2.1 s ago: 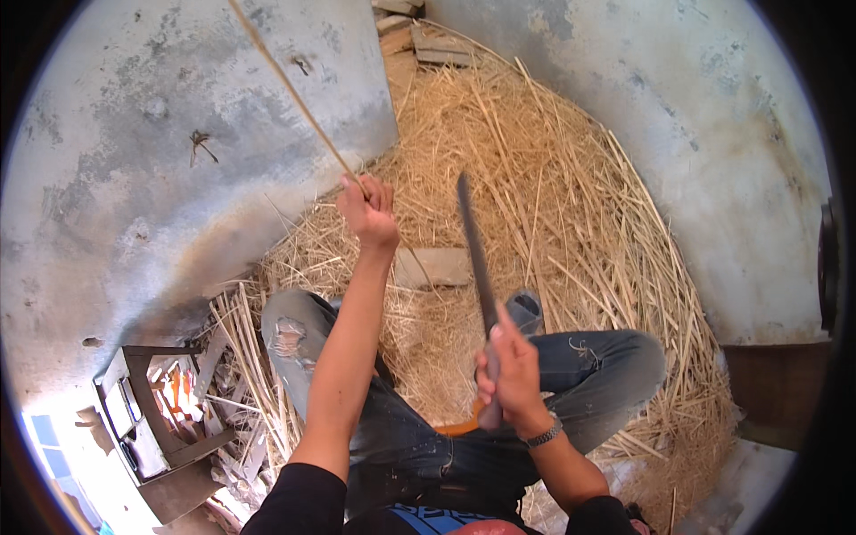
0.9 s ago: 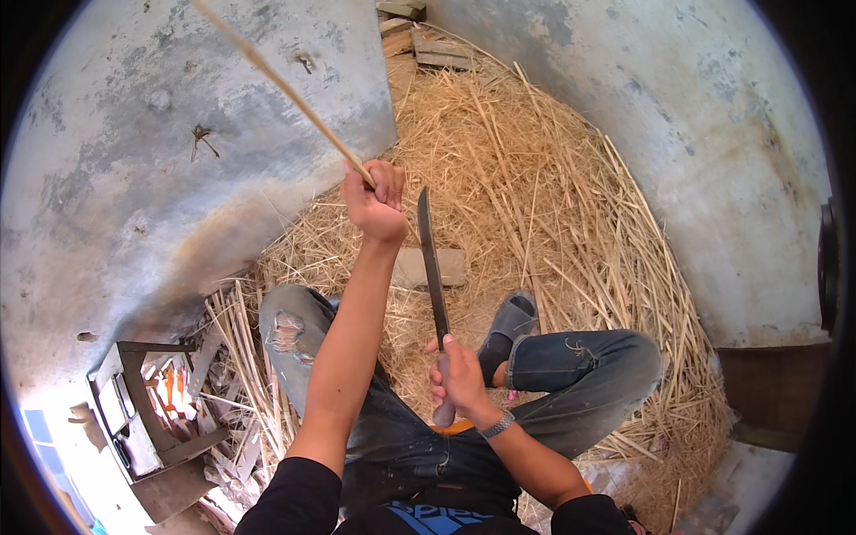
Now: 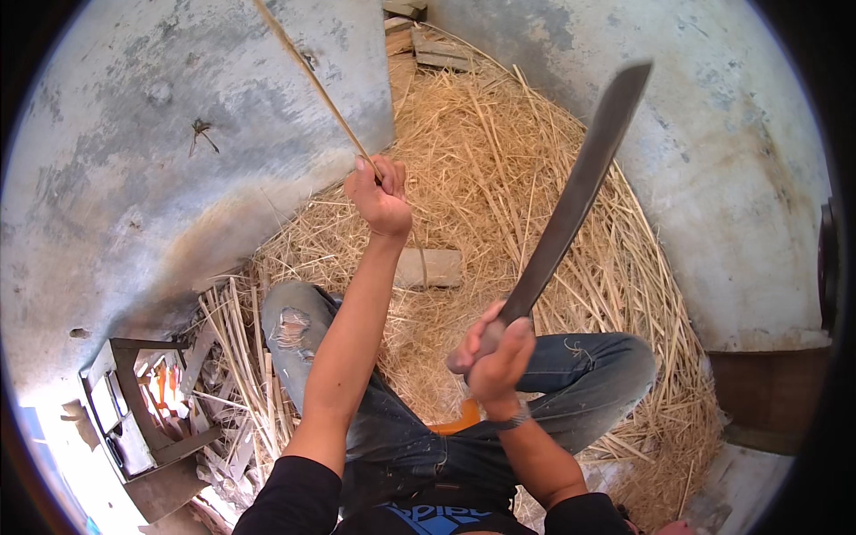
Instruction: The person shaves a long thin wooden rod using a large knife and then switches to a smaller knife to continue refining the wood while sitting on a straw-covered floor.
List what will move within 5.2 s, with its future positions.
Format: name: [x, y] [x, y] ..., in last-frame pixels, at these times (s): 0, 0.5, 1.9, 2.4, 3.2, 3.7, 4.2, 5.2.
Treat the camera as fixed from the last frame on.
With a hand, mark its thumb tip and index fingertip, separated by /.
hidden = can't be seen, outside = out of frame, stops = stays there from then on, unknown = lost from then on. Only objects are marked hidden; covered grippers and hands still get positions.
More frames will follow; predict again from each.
long thin wooden rod: [370, 165] [343, 159] [324, 150] [313, 159] [293, 170] [277, 173] [253, 183] [276, 188]
large dark machete: [551, 247] [474, 249] [450, 272] [438, 281] [429, 322] [425, 326] [427, 326] [464, 302]
left hand: [351, 159]/[383, 190] [330, 158]/[361, 186] [312, 151]/[352, 179] [293, 147]/[333, 177] [264, 158]/[309, 179] [243, 166]/[287, 182] [220, 178]/[262, 201] [235, 189]/[282, 217]
right hand: [502, 313]/[468, 323] [461, 299]/[439, 316] [450, 315]/[434, 329] [439, 307]/[430, 324] [431, 332]/[427, 348] [429, 342]/[425, 359] [430, 346]/[428, 362] [465, 318]/[448, 333]

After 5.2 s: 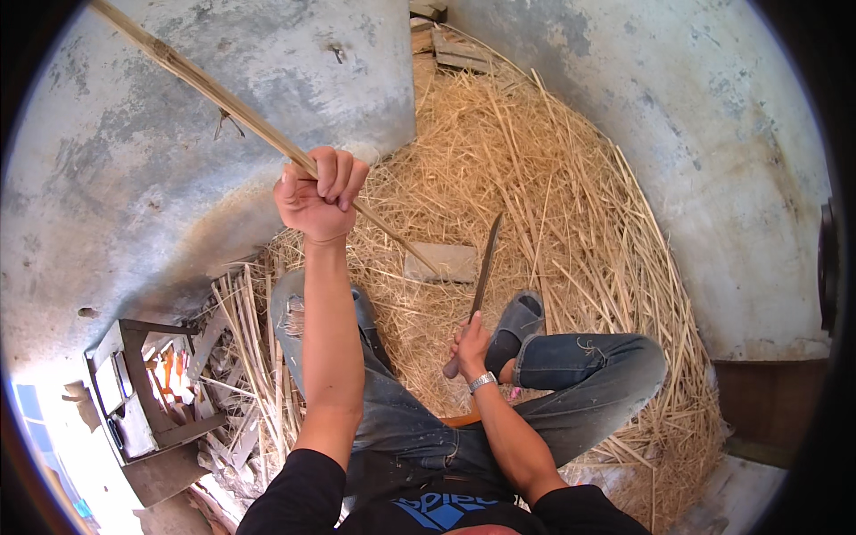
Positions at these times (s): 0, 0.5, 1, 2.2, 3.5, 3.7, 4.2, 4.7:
long thin wooden rod: [310, 169] [353, 147] [354, 158] [348, 163] [359, 179] [366, 176] [376, 162] [366, 173]
large dark machete: [477, 297] [435, 282] [448, 319] [439, 299] [515, 222] [481, 265] [444, 298] [506, 233]
left hand: [272, 166]/[313, 197] [351, 143]/[370, 184] [357, 151]/[377, 192] [352, 155]/[374, 195] [327, 170]/[370, 189] [332, 170]/[375, 190] [350, 162]/[389, 187] [337, 165]/[376, 184]
right hand: [478, 313]/[461, 327] [445, 312]/[432, 332] [453, 328]/[445, 348] [440, 314]/[433, 333] [500, 271]/[470, 291] [510, 312]/[479, 322] [470, 324]/[454, 340] [499, 302]/[470, 315]

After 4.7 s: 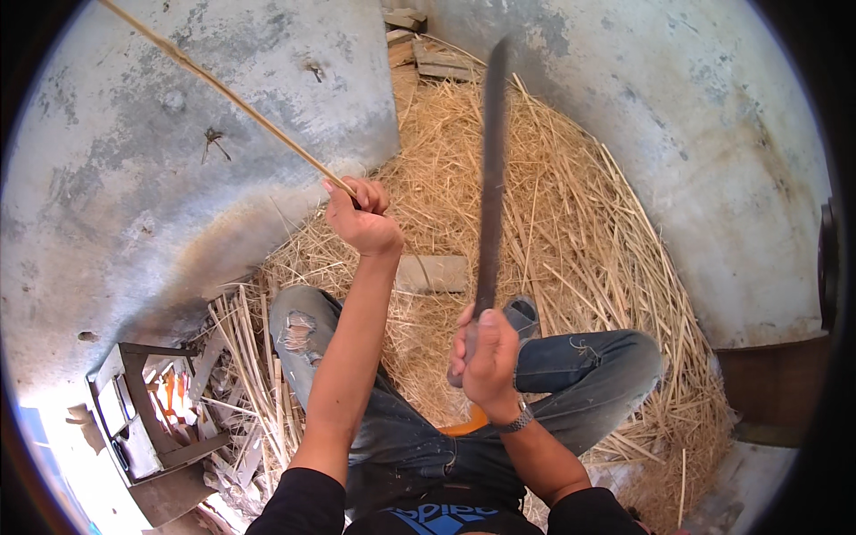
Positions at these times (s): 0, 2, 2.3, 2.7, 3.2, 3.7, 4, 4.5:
long thin wooden rod: [348, 190] [357, 161] [369, 167] [294, 184] [265, 252] [268, 335] [253, 379] [258, 402]
large dark machete: [490, 241] [482, 223] [472, 284] [623, 253] [713, 314] [665, 391] [631, 433] [604, 449]
left hand: [319, 184]/[358, 200] [351, 164]/[376, 186] [366, 169]/[386, 190] [268, 178]/[305, 196] [137, 270]/[189, 277] [128, 414]/[180, 385] [137, 458]/[183, 430] [153, 478]/[193, 463]
right hand: [485, 310]/[458, 324] [484, 302]/[466, 329] [456, 343]/[442, 368] [554, 317]/[528, 330] [685, 332]/[659, 315] [629, 366]/[640, 357] [548, 403]/[561, 395] [503, 376]/[513, 373]

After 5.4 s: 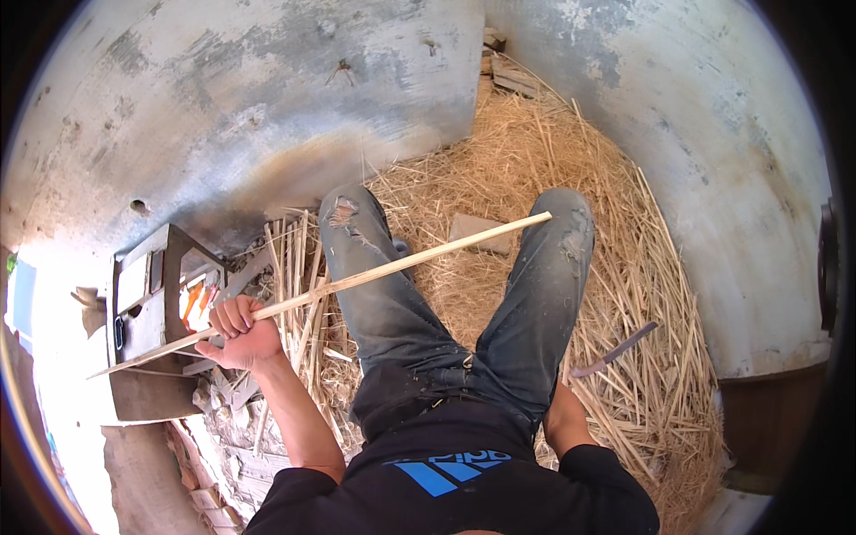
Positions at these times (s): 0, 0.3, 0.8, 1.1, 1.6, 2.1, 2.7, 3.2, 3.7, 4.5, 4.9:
long thin wooden rod: [308, 297] [303, 304] [318, 291] [316, 270] [437, 305] [490, 290] [467, 299] [463, 304] [455, 287] [453, 282] [456, 273]
small pink-handled knife: hidden hidden hidden [670, 347] [555, 260] [539, 272] [527, 271] [549, 229] [521, 223] [490, 247] [501, 242]
left hand: [189, 341]/[225, 336] [188, 349]/[223, 344] [186, 343]/[220, 342] [191, 346]/[225, 349] [342, 332]/[373, 350] [471, 356]/[472, 328] [446, 325]/[450, 304] [448, 328]/[455, 323] [445, 308]/[449, 306] [443, 308]/[448, 307] [442, 304]/[449, 300]
right hand: [536, 332]/[541, 336] [534, 334]/[538, 339] [594, 357]/[591, 357] [664, 339]/[660, 330] [528, 242]/[524, 227] [516, 257]/[507, 246] [515, 262]/[522, 274] [551, 228]/[546, 240] [507, 237]/[517, 253] [492, 254]/[495, 273] [497, 248]/[498, 272]

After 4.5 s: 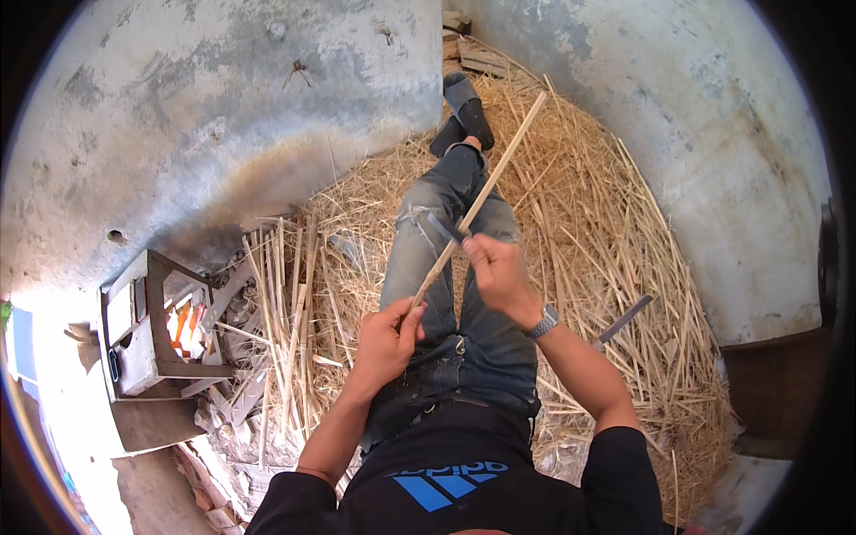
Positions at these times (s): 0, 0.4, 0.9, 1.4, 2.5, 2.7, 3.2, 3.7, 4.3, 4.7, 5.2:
long thin wooden rod: [428, 281] [429, 271] [427, 267] [427, 268] [426, 271] [426, 270] [438, 272] [404, 268] [421, 260] [435, 261] [431, 264]
small pink-handled knife: [461, 241] [472, 235] [470, 257] [452, 268] [463, 277] [458, 280] [460, 274] [535, 228] [452, 275] [456, 283] [516, 240]
left hand: [419, 309]/[425, 307] [418, 305]/[425, 300] [416, 304]/[424, 296] [416, 304]/[421, 290] [411, 304]/[428, 304] [413, 303]/[428, 301] [424, 306]/[435, 296] [387, 307]/[408, 310] [413, 301]/[433, 301] [423, 308]/[441, 307] [410, 323]/[433, 325]
right hand: [465, 247]/[471, 267] [469, 241]/[474, 266] [446, 264]/[450, 260] [429, 278]/[433, 282] [438, 284]/[444, 277] [430, 284]/[436, 279] [440, 277]/[448, 279] [514, 226]/[523, 231] [425, 277]/[436, 269] [440, 277]/[448, 272] [484, 249]/[490, 243]

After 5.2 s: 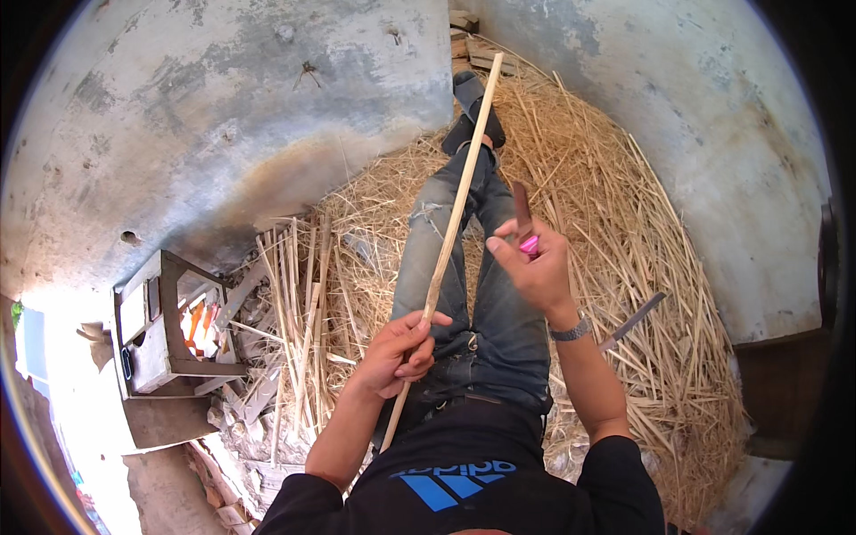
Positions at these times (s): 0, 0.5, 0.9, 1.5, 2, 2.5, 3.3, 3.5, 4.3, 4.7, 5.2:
long thin wooden rod: [443, 259] [452, 263] [460, 271] [463, 274] [465, 274] [460, 277] [453, 273] [439, 274] [439, 277] [443, 274] [434, 274]
small pink-handled knife: [527, 234] [476, 293] [461, 306] [516, 213] [510, 202] [509, 176] [479, 212] [443, 278] [453, 245] [473, 213] [435, 281]
left hand: [422, 319]/[445, 321] [435, 317]/[456, 317] [443, 324]/[459, 324] [434, 334]/[451, 356] [444, 342]/[455, 315] [437, 336]/[443, 308] [443, 325]/[446, 296] [434, 320]/[436, 294] [428, 323]/[441, 302] [425, 322]/[437, 300] [420, 314]/[429, 291]
right hand: [495, 243]/[501, 237] [454, 293]/[460, 287] [452, 301]/[467, 286] [523, 213]/[522, 230] [514, 202]/[524, 221] [507, 191]/[518, 210] [484, 215]/[494, 231] [449, 278]/[460, 290] [459, 250]/[470, 267] [461, 239]/[469, 253] [439, 277]/[449, 297]

